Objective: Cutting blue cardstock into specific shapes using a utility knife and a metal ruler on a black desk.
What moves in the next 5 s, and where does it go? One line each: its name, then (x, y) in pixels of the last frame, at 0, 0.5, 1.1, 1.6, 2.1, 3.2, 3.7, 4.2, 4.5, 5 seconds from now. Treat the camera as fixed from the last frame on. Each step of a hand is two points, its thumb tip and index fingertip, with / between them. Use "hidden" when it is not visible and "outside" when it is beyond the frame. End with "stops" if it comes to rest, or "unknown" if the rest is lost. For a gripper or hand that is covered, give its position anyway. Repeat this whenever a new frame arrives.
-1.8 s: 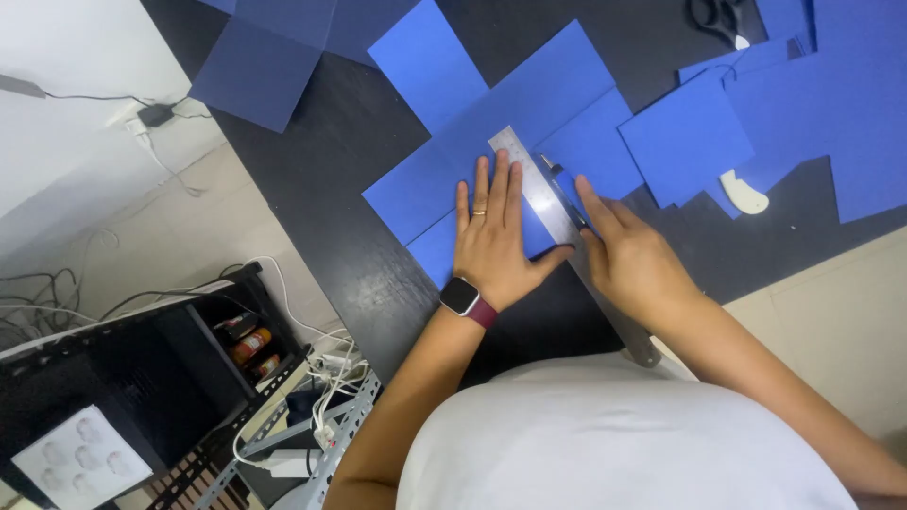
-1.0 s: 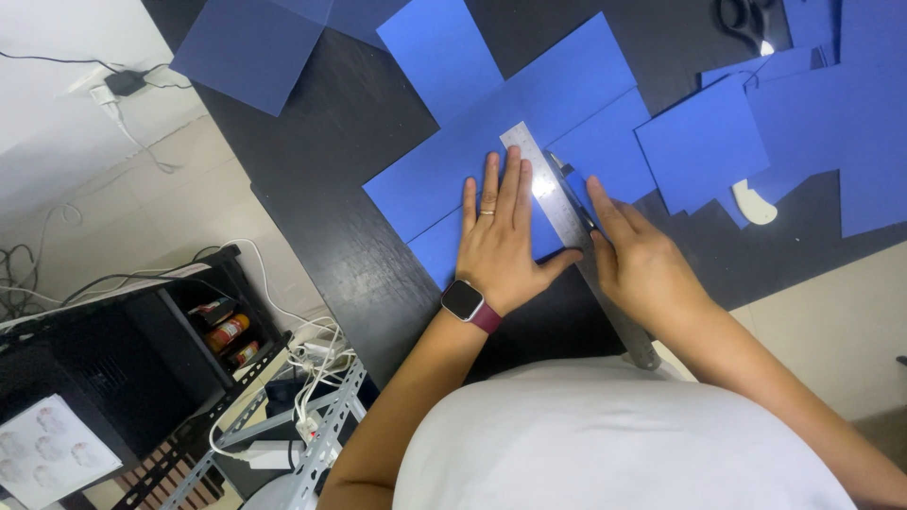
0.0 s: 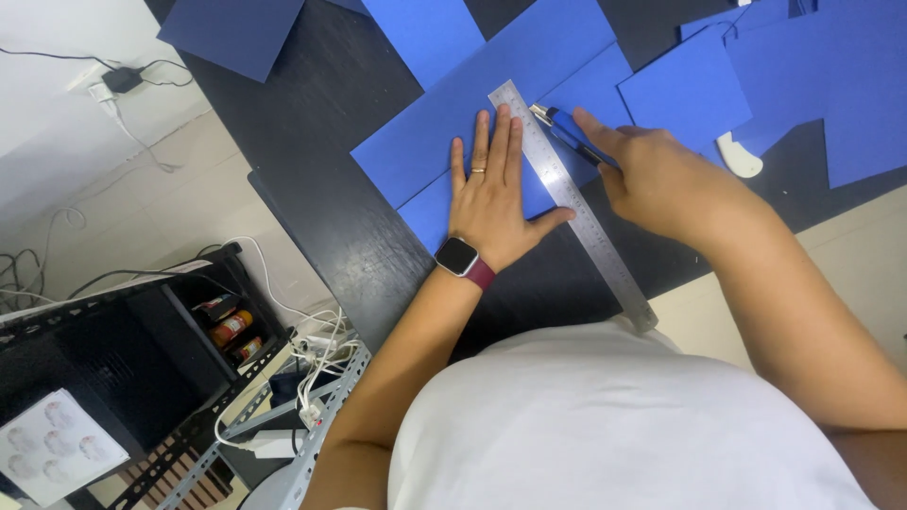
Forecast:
metal ruler: (572, 207) (573, 207) (577, 211) (581, 215) (581, 217) (581, 219) (580, 219) (586, 200) (554, 223) (560, 215)
blue utility knife: (574, 136) (572, 138) (608, 204) (680, 80) (675, 47) (746, 21) (620, 246) (611, 233) (579, 256) (572, 156)
larger blue cardstock cross: (471, 99) (471, 98) (471, 100) (472, 101) (477, 100) (476, 103) (477, 103) (514, 58) (519, 51) (511, 46)
blue square cardstock offcut: (683, 93) (683, 93) (683, 93) (678, 103) (758, 67) (802, 50) hidden hidden hidden hidden
blue square cardstock offcut: (590, 92) (590, 92) (590, 92) (590, 92) (590, 92) (663, 97) (735, 76) stops
blue square cardstock offcut: hidden hidden hidden hidden hidden hidden hidden (579, 132) (563, 131) (569, 106)
left hand: (576, 212)/(515, 118) (578, 216)/(517, 120) (576, 211)/(521, 124) (576, 213)/(518, 122) (573, 215)/(537, 127) (573, 216)/(541, 133) (427, 242)/(379, 203) (469, 205)/(443, 170) (478, 204)/(443, 160) (549, 212)/(498, 142)
right hand: (610, 168)/(578, 112) (611, 175)/(586, 129) (654, 264)/(625, 214) (644, 162)/(704, 113) (659, 90)/(680, 87) (718, 97)/(733, 70) (597, 274)/(620, 238) (601, 256)/(614, 239) (580, 276)/(585, 255) (587, 200)/(588, 132)

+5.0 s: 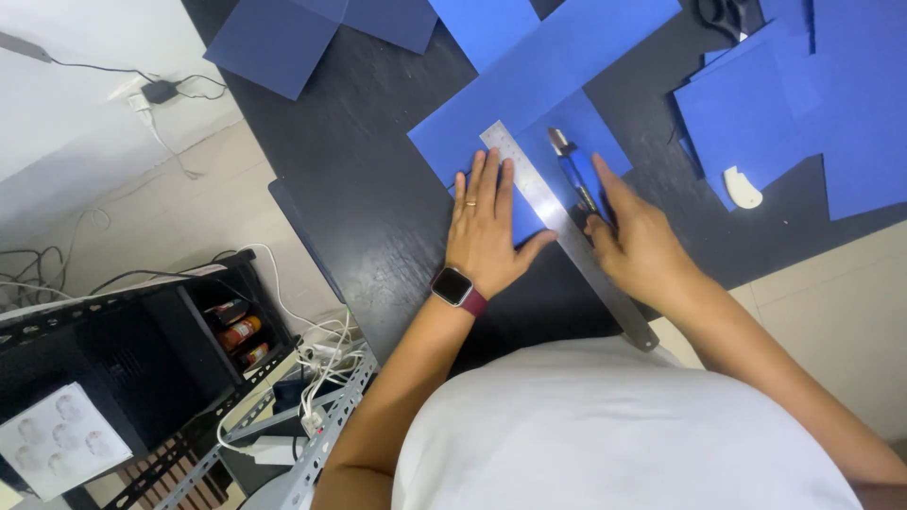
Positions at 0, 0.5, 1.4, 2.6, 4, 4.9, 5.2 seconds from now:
metal ruler: (568, 235) (566, 228) (567, 227) (572, 230) (574, 238) (604, 224) (607, 228)
blue utility knife: (581, 180) (542, 155) (540, 160) (543, 165) (836, 264) stops
larger blue cardstock cross: (527, 76) (527, 77) (528, 76) (526, 81) (529, 90) (549, 81) (556, 64)
left hand: (557, 232)/(511, 163) (562, 231)/(510, 159) (563, 231)/(510, 153) (565, 230)/(514, 149) (513, 253)/(457, 186) (516, 143)/(462, 56) (485, 107)/(477, 103)
right hand: (595, 221)/(597, 158) (583, 211)/(563, 162) (586, 217)/(558, 156) (579, 199)/(556, 158) (576, 258)/(582, 233) (650, 291)/(654, 258) (668, 305)/(689, 279)

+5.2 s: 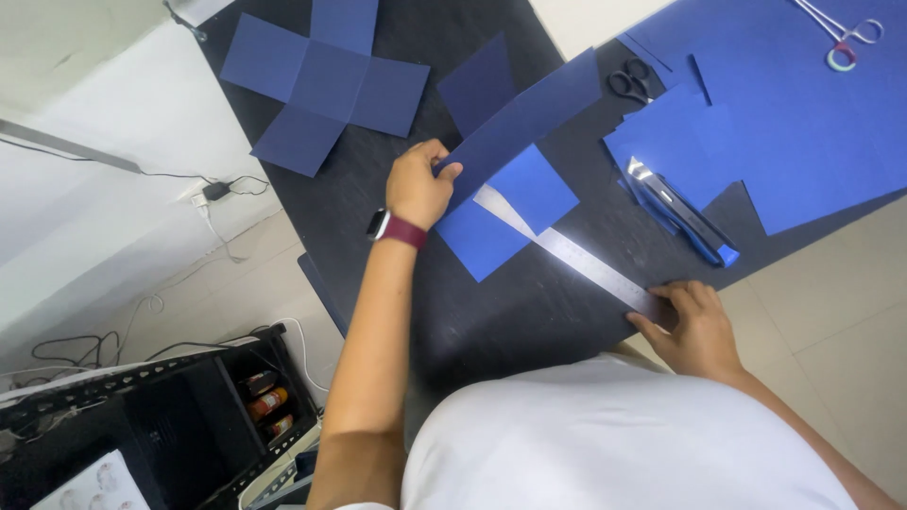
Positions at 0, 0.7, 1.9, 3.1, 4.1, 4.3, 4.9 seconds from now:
metal ruler: (578, 258) (627, 208) (524, 106) stops
larger blue cardstock cross: (507, 130) (401, 161) (438, 213) (461, 184) (556, 169) (558, 172) (456, 194)
smaller blue cardstock cross: (330, 81) (330, 81) (330, 81) (330, 81) (330, 81) (324, 81) (451, 190)
blue square cardstock offcut: (534, 188) hidden (652, 179) (668, 158) stops
left hand: (458, 167)/(451, 165) (409, 227)/(399, 230) (454, 252)/(455, 257) (460, 221)/(468, 236) (307, 164)/(293, 193) (308, 156)/(284, 147) (394, 263)/(351, 237)
right hand: (639, 319)/(654, 294) (623, 237)/(643, 184) (639, 104)/(656, 53) (511, 221)/(515, 238) (650, 143)/(657, 127) (661, 141)/(657, 124) (522, 157)/(524, 140)

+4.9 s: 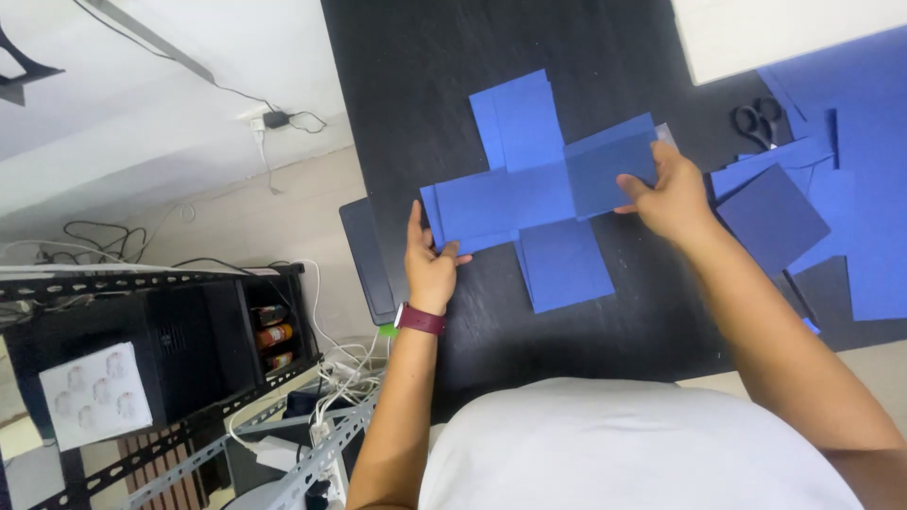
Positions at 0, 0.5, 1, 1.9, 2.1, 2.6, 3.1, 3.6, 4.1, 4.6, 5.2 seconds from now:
larger blue cardstock cross: (541, 195) (540, 193) (540, 193) (540, 193) (540, 192) (540, 186) (541, 174) (546, 165) stops
left hand: (452, 246)/(416, 209) (448, 231)/(434, 214) (453, 220)/(450, 225) (455, 218)/(450, 217) (448, 220)/(421, 214) (469, 212)/(451, 203) (492, 186)/(455, 154) (524, 167)/(505, 94) (516, 154)/(509, 94) (537, 195)/(546, 178) (479, 180)/(456, 168)
right hand: (620, 176)/(627, 158) (616, 170)/(633, 134) (647, 175)/(648, 137) (642, 167)/(649, 140) (639, 164)/(678, 118) (628, 161)/(641, 145) (629, 162)/(639, 130) (560, 304)/(554, 246) (596, 266)/(560, 237) (562, 206)/(562, 199) (603, 235)/(564, 226)

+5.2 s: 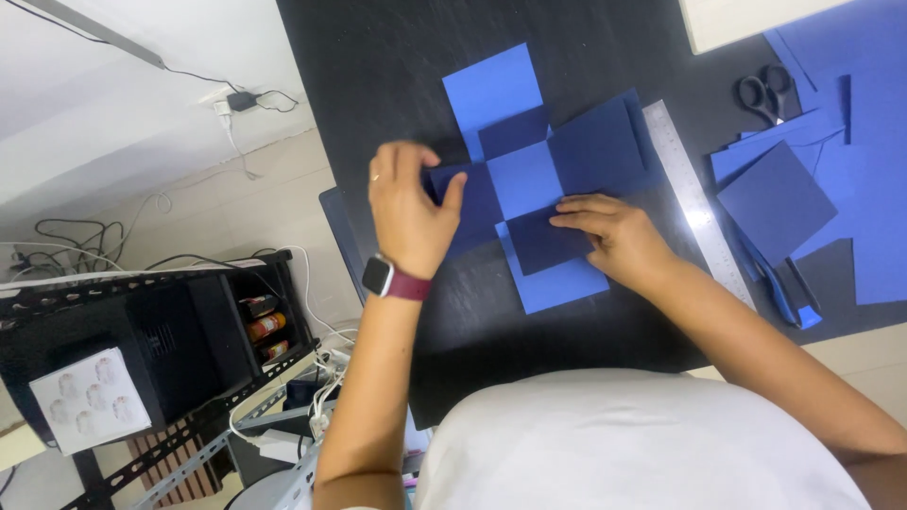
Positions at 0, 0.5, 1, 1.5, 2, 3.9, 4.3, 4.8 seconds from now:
metal ruler: (697, 215) (697, 215) (697, 215) (697, 215) (697, 215) (697, 215) (697, 215) (719, 239)
larger blue cardstock cross: (526, 184) (526, 184) (515, 196) (524, 191) (547, 173) (444, 66) stops
smaller blue cardstock cross: (524, 180) (516, 186) (518, 185) (523, 185) (542, 170) (449, 77) stops
large blue cardstock sheet: (879, 184) (879, 184) (879, 184) (879, 184) (879, 184) hidden (582, 253) (537, 209)
left hand: (459, 179)/(432, 170) (448, 215)/(438, 232) (442, 215)/(439, 233) (441, 215)/(437, 233) (439, 204)/(399, 175) (521, 259)/(517, 245) (465, 269)/(450, 252) (470, 240)/(448, 214)
right hand: (597, 229)/(554, 222) (645, 155)/(643, 149) (626, 148)/(637, 150) (629, 147)/(638, 150) (740, 148)/(797, 105) unknown

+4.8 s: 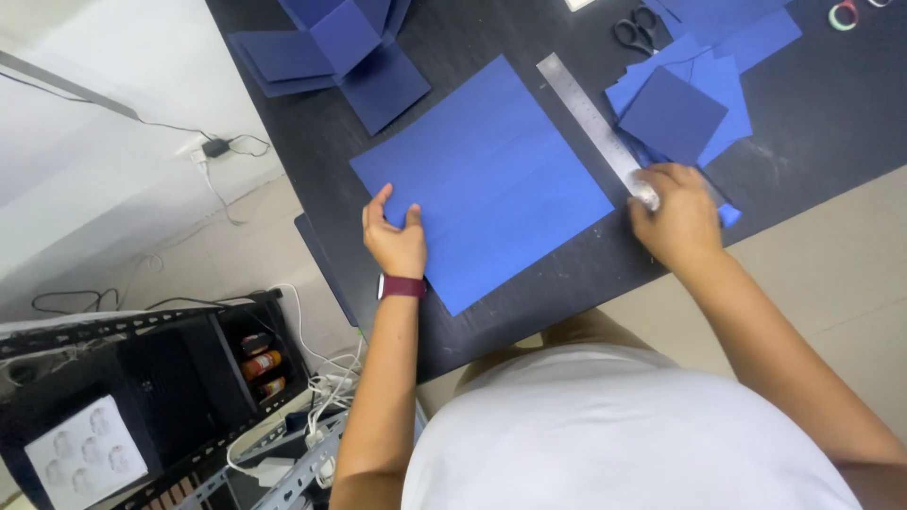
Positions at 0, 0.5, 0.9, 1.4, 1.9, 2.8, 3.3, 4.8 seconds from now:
metal ruler: (612, 147) (628, 169) (630, 169) (643, 131) (509, 198) (513, 183) (513, 166) (585, 134)
blue utility knife: (717, 203) (717, 203) (717, 203) (717, 203) (717, 203) (553, 199) (633, 133) (721, 85)
large blue cardstock sheet: (482, 184) (494, 157) stops
left hand: (415, 209)/(389, 185) (427, 182)/(410, 155) (535, 233)/(502, 170) (526, 224)/(491, 172) (533, 228)/(485, 162) (541, 224)/(493, 154) (548, 236)/(522, 160) (548, 254)/(500, 162)
right hand: (633, 202)/(639, 175) (682, 250)/(695, 243) (685, 260)/(698, 241) (678, 253)/(686, 242) (595, 275)/(593, 263) (581, 241)/(571, 199) (639, 189)/(640, 137) (645, 211)/(639, 184)

